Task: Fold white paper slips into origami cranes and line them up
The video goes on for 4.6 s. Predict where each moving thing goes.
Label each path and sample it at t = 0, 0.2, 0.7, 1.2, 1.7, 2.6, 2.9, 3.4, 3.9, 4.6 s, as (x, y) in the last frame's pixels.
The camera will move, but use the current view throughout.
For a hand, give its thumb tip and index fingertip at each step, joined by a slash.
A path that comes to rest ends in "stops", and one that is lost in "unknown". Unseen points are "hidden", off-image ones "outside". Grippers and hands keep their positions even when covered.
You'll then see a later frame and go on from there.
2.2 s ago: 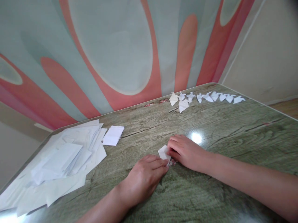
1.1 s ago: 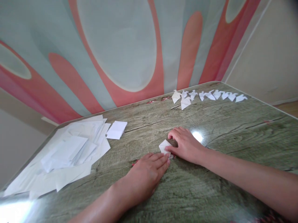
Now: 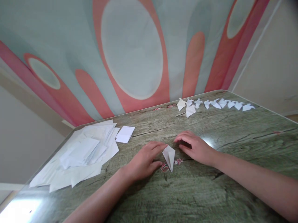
white paper slip being folded: (169, 157) (172, 160) (169, 143) (169, 143) (169, 144) (170, 145) (171, 148) (169, 138) (171, 142) (171, 150)
left hand: (163, 163)/(171, 149) (168, 161)/(169, 158) (164, 143)/(161, 146) (169, 146)/(165, 147) (169, 151)/(164, 136) (167, 147)/(165, 142) (166, 145)/(166, 146) (156, 138)/(153, 139) (158, 140)/(158, 137) (163, 148)/(164, 136)
right hand: (181, 145)/(175, 144) (178, 156)/(172, 153) (177, 141)/(179, 145) (177, 146)/(176, 141) (174, 147)/(176, 151) (175, 145)/(178, 148) (173, 146)/(172, 148) (180, 139)/(184, 141) (177, 146)/(173, 139) (180, 142)/(177, 137)

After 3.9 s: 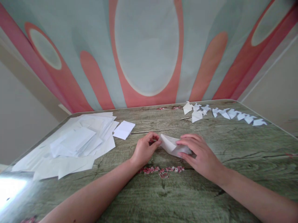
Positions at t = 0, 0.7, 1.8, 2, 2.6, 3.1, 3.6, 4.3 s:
white paper slip being folded: (174, 146) (174, 155) (178, 162) (174, 159) (178, 161) (178, 164) (177, 163) (175, 162)
left hand: (160, 142)/(160, 138) (165, 152)/(168, 139) (168, 156)/(170, 154) (168, 158)/(171, 151) (168, 157)/(173, 151) (170, 159)/(175, 156) (171, 159)/(175, 155) (170, 156)/(174, 154)
right hand: (180, 152)/(178, 144) (185, 148)/(182, 143) (182, 159)/(183, 158) (181, 157)/(180, 152) (182, 154)/(181, 154) (180, 158)/(180, 159) (181, 161)/(180, 155) (179, 161)/(177, 155)

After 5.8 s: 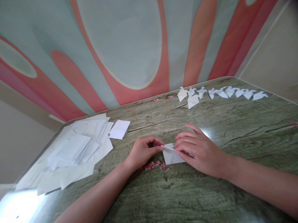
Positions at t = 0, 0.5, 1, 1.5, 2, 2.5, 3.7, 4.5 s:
white paper slip being folded: (173, 154) (172, 153) (172, 153) (172, 154) (173, 158) (177, 158) (175, 162) (174, 158)
left hand: (164, 148)/(163, 146) (164, 148)/(163, 146) (164, 149)/(162, 148) (165, 150)/(163, 148) (168, 150)/(170, 149) (168, 152)/(172, 150) (170, 160)/(169, 155) (169, 158)/(171, 155)
right hand: (179, 150)/(178, 153) (180, 149)/(179, 153) (180, 150)/(179, 154) (180, 149)/(179, 153) (178, 151)/(177, 154) (178, 150)/(174, 148) (180, 160)/(172, 154) (178, 153)/(173, 153)

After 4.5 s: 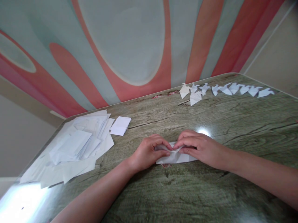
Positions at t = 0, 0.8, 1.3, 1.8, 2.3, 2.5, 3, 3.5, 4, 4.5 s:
white paper slip being folded: (176, 155) (174, 155) (176, 159) (176, 160) (174, 153) (177, 148) (171, 140) (171, 140) (181, 154) (179, 159)
left hand: (171, 154)/(172, 151) (172, 152)/(172, 148) (175, 154)/(176, 154) (177, 156)/(175, 156) (172, 149)/(172, 147) (175, 153)/(175, 146) (166, 144)/(167, 145) (168, 145)/(168, 144) (171, 152)/(175, 151) (174, 155)/(177, 155)
right hand: (179, 150)/(174, 150) (179, 149)/(177, 151) (179, 152)/(178, 154) (179, 156)/(178, 158) (181, 152)/(178, 155) (181, 148)/(178, 150) (181, 143)/(176, 137) (180, 139)/(180, 142) (182, 136)/(178, 129) (179, 145)/(177, 144)

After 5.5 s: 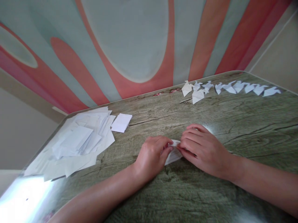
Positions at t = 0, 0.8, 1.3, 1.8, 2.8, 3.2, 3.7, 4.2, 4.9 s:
white paper slip being folded: (173, 152) (175, 160) (182, 163) (183, 162) (177, 157) (177, 156) (174, 171) (173, 169) (170, 164)
left hand: (171, 148)/(173, 146) (172, 145)/(174, 145) (174, 147)/(174, 149) (175, 148)/(174, 150) (171, 144)/(169, 147) (171, 142)/(170, 146) (171, 152)/(173, 156) (169, 154)/(172, 160) (165, 152)/(167, 158)
right hand: (181, 146)/(183, 151) (182, 145)/(179, 147) (180, 149)/(177, 149) (182, 149)/(178, 150) (180, 144)/(180, 147) (181, 144)/(181, 148) (178, 150)/(178, 154) (181, 148)/(182, 154) (183, 146)/(184, 152)

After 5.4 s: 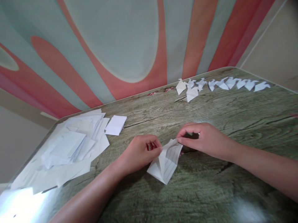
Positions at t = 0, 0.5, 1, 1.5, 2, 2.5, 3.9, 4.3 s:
white paper slip being folded: (166, 162) (173, 174) (174, 177) (175, 179) (180, 175) (177, 180) (184, 164) (180, 162)
left hand: (161, 149)/(163, 153) (174, 146)/(173, 152) (175, 148)/(173, 153) (175, 149)/(174, 155) (173, 154)/(172, 160) (176, 149)/(173, 155) (172, 158)/(178, 158) (172, 155)/(172, 157)
right hand: (180, 140)/(179, 143) (176, 145)/(178, 148) (176, 145)/(177, 149) (176, 146)/(178, 150) (179, 141)/(179, 145) (177, 145)/(178, 149) (177, 141)/(177, 143) (177, 147)/(178, 150)

